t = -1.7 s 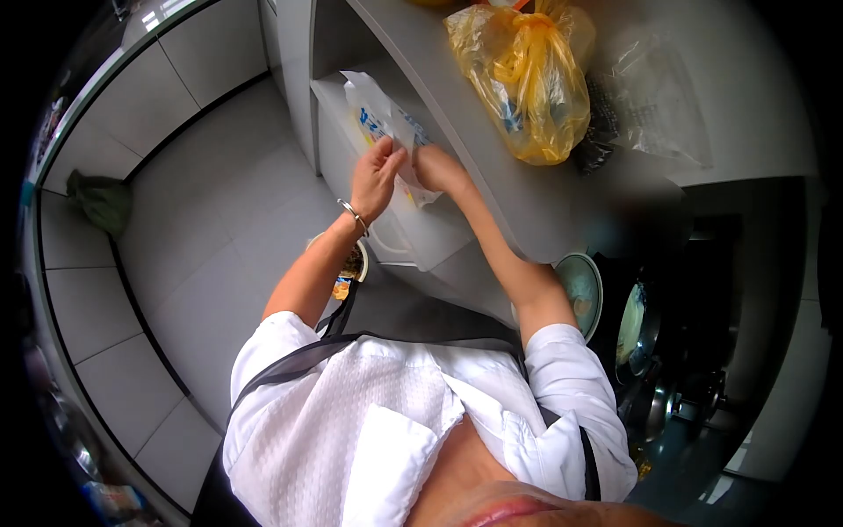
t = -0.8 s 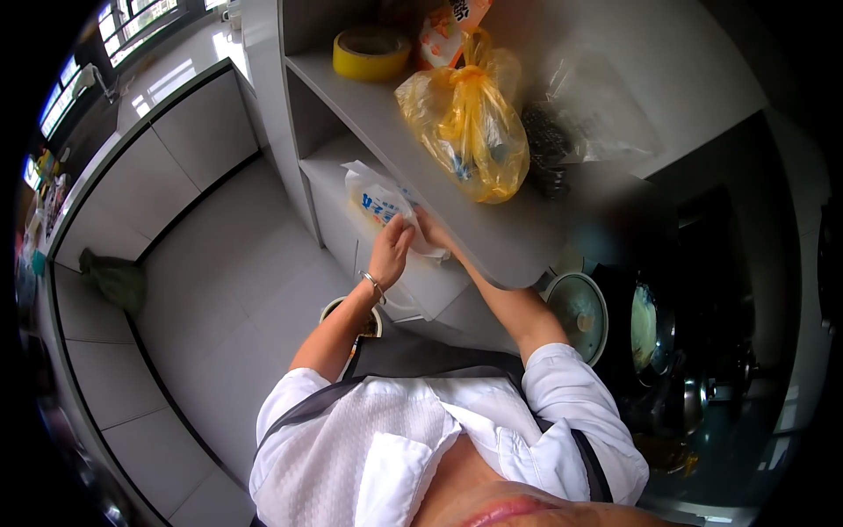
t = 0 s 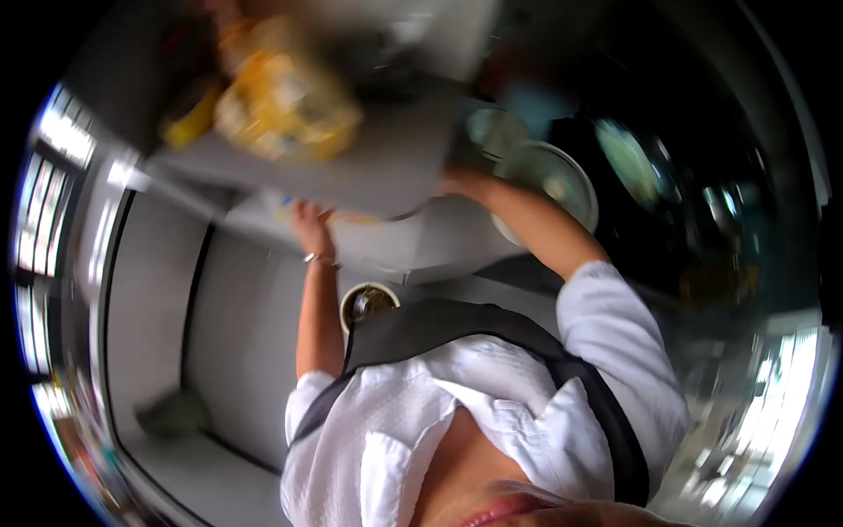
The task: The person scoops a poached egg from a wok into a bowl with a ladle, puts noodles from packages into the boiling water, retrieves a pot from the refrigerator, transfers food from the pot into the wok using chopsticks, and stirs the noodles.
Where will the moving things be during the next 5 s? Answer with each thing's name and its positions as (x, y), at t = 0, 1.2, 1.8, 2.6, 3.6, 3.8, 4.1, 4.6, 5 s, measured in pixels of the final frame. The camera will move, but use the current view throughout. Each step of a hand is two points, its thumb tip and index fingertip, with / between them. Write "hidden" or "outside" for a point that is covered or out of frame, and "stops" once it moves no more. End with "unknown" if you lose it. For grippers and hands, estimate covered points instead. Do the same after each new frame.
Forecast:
white, blue and yellow plastic noodle package: (316, 212) (415, 145) stops
pair of wooden chopsticks: hidden (501, 111) (501, 111) (501, 111) (503, 107) (482, 101) (576, 126) (664, 164) (669, 163)
left hand: (313, 201)/(310, 194) (419, 221)/(413, 217) (539, 204)/(534, 210) (546, 227)/(543, 235) (541, 129)/(525, 134) (523, 124)/(507, 127) (656, 155)/(647, 156) (684, 199)/(680, 193) unknown
right hand: (417, 185)/(413, 183) (670, 150)/(671, 155) (632, 257)/(620, 261) (633, 254)/(623, 253) (648, 280)/(640, 281) (664, 259)/(658, 262) (696, 204)/(698, 197) (711, 172)/(703, 176) (705, 167)/(701, 173)

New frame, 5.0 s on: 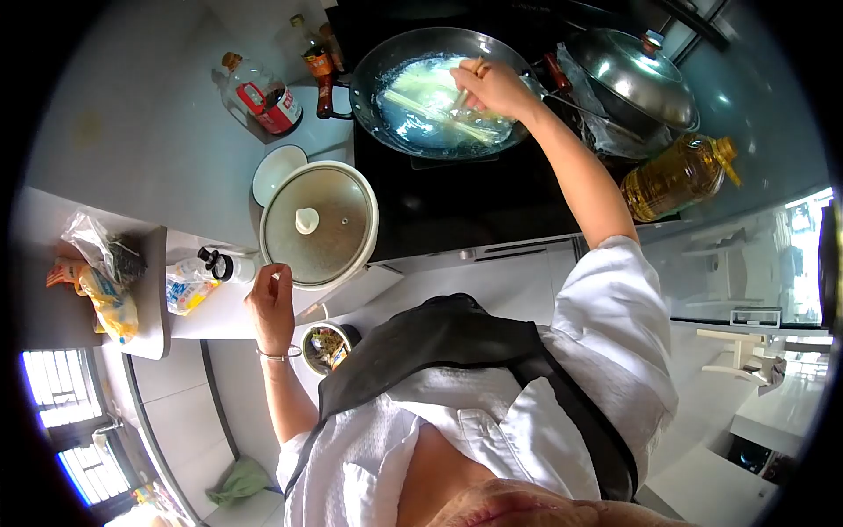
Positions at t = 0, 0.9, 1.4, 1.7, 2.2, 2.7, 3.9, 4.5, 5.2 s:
bundle of pale noodles: (441, 116) (451, 124) (447, 122) (449, 124) (450, 122) (442, 124) (440, 115) (412, 111) (381, 101)
pair of wooden chopsticks: (466, 90) (463, 74) (454, 88) (460, 86) (486, 81) (467, 89) (463, 92) (443, 103) (432, 80)
right hand: (453, 75)/(461, 88) (459, 54)/(457, 68) (467, 55)/(462, 72) (470, 55)/(466, 73) (504, 51)/(496, 66) (453, 63)/(463, 78) (478, 59)/(474, 74) (482, 76)/(467, 87) (485, 73)/(471, 77)

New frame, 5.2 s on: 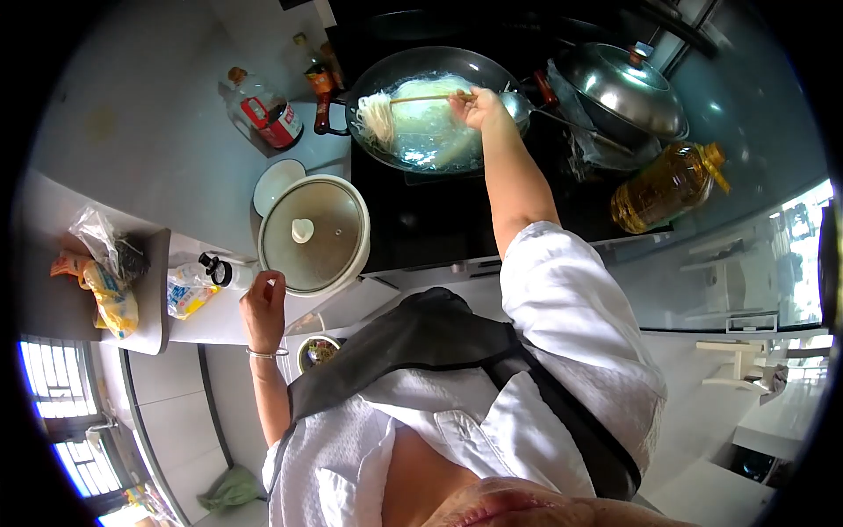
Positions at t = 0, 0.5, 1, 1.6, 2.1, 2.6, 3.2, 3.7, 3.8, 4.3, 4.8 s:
bundle of pale noodles: (378, 119) (459, 129) (441, 143) (431, 145) (428, 137) (446, 130) (433, 128) (435, 118) (443, 116) stops
pair of wooden chopsticks: (425, 97) (516, 93) (455, 119) (468, 126) (482, 117) (448, 64) (442, 92) (492, 111) (513, 99) (537, 112) (518, 115)
left hand: (281, 278)/(279, 280) (294, 265)/(291, 266) (291, 277)/(290, 278) (293, 284)/(292, 285) (294, 287)/(293, 288) (280, 322)/(280, 323) (263, 319)/(264, 319) (260, 308)/(260, 308) (267, 302)/(268, 303) (283, 295)/(284, 296) (287, 299)/(288, 300)
right hand: (473, 88)/(459, 93) (546, 70)/(536, 80) (434, 105)/(438, 118) (454, 99)/(454, 116) (467, 100)/(470, 107) (448, 41)/(446, 54) (416, 59)/(420, 72) (478, 86)/(473, 99) (513, 76)/(503, 88) (546, 95)/(532, 102) (501, 104)/(497, 105)

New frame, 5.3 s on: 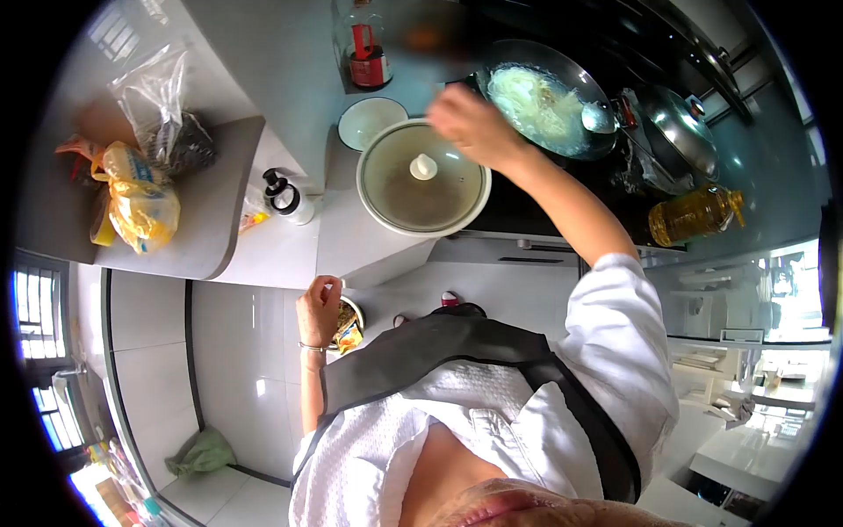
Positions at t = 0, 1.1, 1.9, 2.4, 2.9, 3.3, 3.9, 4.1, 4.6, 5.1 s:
white pot with glass lid: (423, 178) (423, 178) (478, 138) (450, 174) (322, 368) (338, 513) outside outside outside outside
left hand: (338, 284)/(335, 285) (359, 253)/(359, 254) (458, 132)/(457, 128) (423, 187)/(421, 181) (295, 438)/(295, 425) outside outside outside outside outside
right hand: (442, 123)/(445, 119) (415, 150)/(423, 148) (552, 118)/(546, 129) (518, 141)/(509, 147) (329, 363)/(322, 355) (327, 525)/(323, 519) outside outside outside outside

